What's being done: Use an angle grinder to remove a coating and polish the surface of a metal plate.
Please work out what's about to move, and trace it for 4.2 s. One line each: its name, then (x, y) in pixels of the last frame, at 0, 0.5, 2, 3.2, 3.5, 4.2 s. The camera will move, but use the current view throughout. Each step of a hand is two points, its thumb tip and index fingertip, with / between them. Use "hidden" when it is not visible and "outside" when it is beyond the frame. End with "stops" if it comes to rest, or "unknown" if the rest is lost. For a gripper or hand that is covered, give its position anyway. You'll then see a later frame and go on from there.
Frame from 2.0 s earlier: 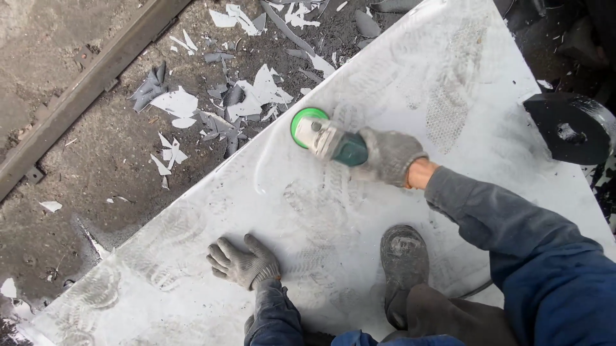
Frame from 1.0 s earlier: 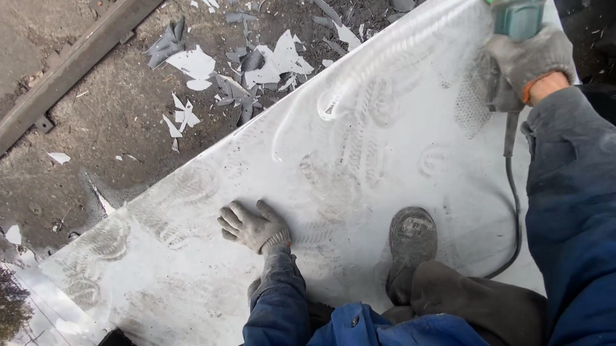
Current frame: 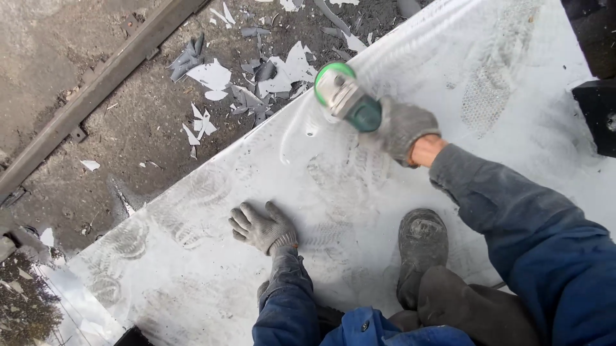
angle grinder with green disc: (358, 108) (416, 54) (438, 72) (483, 64) (445, 85) (495, 60)
left hand: (270, 202)/(241, 203) (270, 195)/(240, 196) stops
right hand: (359, 136)/(385, 107) (403, 82)/(439, 68) (428, 108)/(464, 84) (464, 95)/(490, 84) (435, 114)/(471, 95) (472, 87)/(508, 73)

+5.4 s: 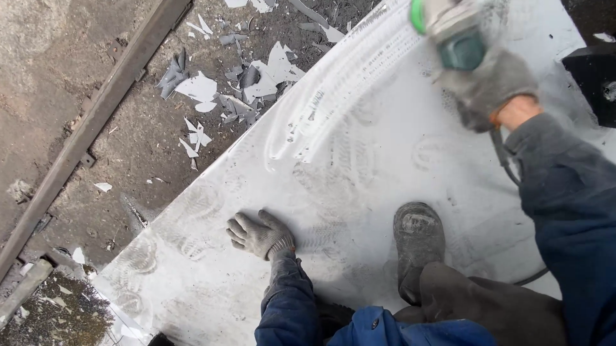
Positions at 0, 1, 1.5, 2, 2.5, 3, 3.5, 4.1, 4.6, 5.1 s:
angle grinder with green disc: (460, 48) outside outside (502, 25) outside outside (459, 66) (523, 29) (489, 84) (344, 191)
right hand: (449, 77)/(468, 68) (470, 17)/outside outside outside outside (484, 7)/outside (443, 97)/(473, 87) (495, 52)/(523, 51) (467, 111)/(484, 107) (354, 207)/(364, 177)

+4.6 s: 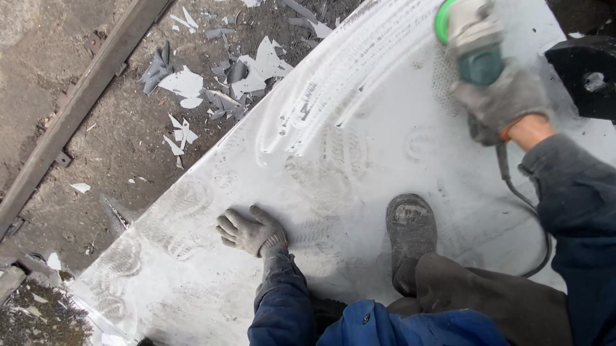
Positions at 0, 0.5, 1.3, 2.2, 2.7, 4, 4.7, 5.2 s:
angle grinder with green disc: (478, 62) (339, 178) (339, 168) (415, 90) (321, 178) (449, 74) (455, 70) (527, 8)
left hand: (254, 203)/(226, 209) (252, 207)/(224, 212) (246, 210)/(225, 212) (240, 212)/(221, 217) (244, 215)/(224, 222) (242, 217)/(224, 227) stops
right hand: (458, 90)/(473, 86) (349, 194)/(357, 162) (353, 185)/(363, 160) (408, 115)/(431, 98) (331, 189)/(343, 157) (441, 104)/(474, 78) (444, 100)/(474, 75) (500, 37)/(523, 38)

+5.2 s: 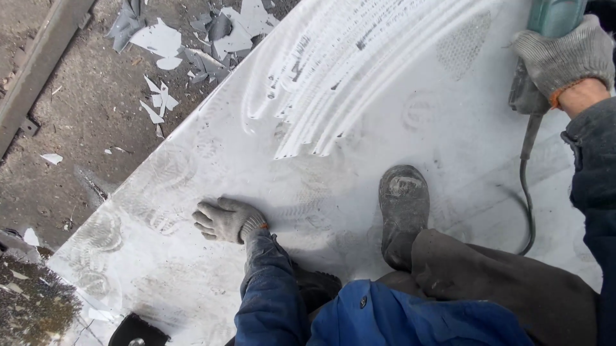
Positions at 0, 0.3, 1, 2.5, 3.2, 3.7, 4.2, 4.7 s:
angle grinder with green disc: (552, 21) (369, 138) (396, 112) (378, 152) (404, 137) (476, 130) (481, 96) (499, 63)
left hand: (217, 201)/(198, 209) (219, 196)/(200, 204) (216, 199)/(200, 206) (216, 198)/(199, 209) (216, 189)/(199, 202) (218, 189)/(200, 199) (211, 193)/(196, 205) (212, 181)/(190, 193)
right hand: (517, 49)/(541, 54) (378, 161)/(392, 134) (394, 142)/(421, 111) (389, 169)/(406, 138) (402, 171)/(420, 138) (460, 160)/(497, 134) (461, 129)/(496, 113) (474, 91)/(498, 98)

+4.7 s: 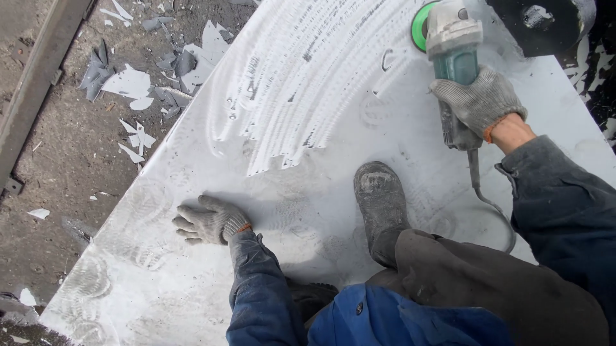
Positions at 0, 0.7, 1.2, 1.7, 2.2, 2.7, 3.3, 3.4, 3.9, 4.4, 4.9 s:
angle grinder with green disc: (454, 64) (477, 67) (496, 71) (496, 67) (526, 136) (475, 138) (505, 141) (527, 177) (420, 152) (398, 150) (445, 136)
left hand: (197, 193)/(175, 207) (201, 178)/(174, 186) (202, 175)/(176, 183) (203, 177)/(178, 185) (203, 177)/(178, 185) (201, 176)/(177, 184) (200, 168)/(174, 174) (198, 165)/(172, 172) (194, 168)/(161, 158) (84, 183)/(54, 162) (172, 151)/(137, 132)
right hand: (436, 89)/(458, 95) (458, 85)/(481, 95) (480, 90)/(503, 105) (484, 80)/(497, 93) (506, 151)/(524, 164) (453, 158)/(478, 155) (479, 160)/(504, 160) (495, 187)/(517, 192) (406, 178)/(438, 155) (388, 171)/(422, 149) (421, 155)/(454, 151)

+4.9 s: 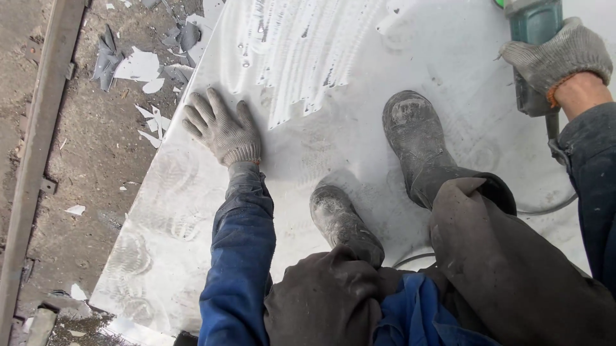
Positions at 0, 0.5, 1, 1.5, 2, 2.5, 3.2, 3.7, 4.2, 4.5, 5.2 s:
angle grinder with green disc: (534, 24) (377, 127) (399, 104) (477, 15) (386, 102) (362, 128) (358, 118) outside (390, 30) (384, 27) (363, 15)
left hand: (242, 102)/(206, 88) (244, 103)/(210, 89) (240, 102)/(207, 90) (237, 106)/(207, 94) (236, 102)/(207, 89) (235, 101)/(206, 87) (230, 99)/(201, 84) (232, 100)/(205, 87) (228, 103)/(205, 86) (224, 106)/(204, 88) (185, 146)/(174, 134)
right hand: (508, 55)/(545, 41) (388, 157)/(393, 130) (395, 130)/(421, 106) (449, 56)/(471, 56) (387, 128)/(408, 102) (370, 149)/(384, 120) (367, 139)/(381, 109) (431, 4)/outside (385, 62)/(416, 35) (381, 62)/(414, 30) (359, 46)/(389, 23)

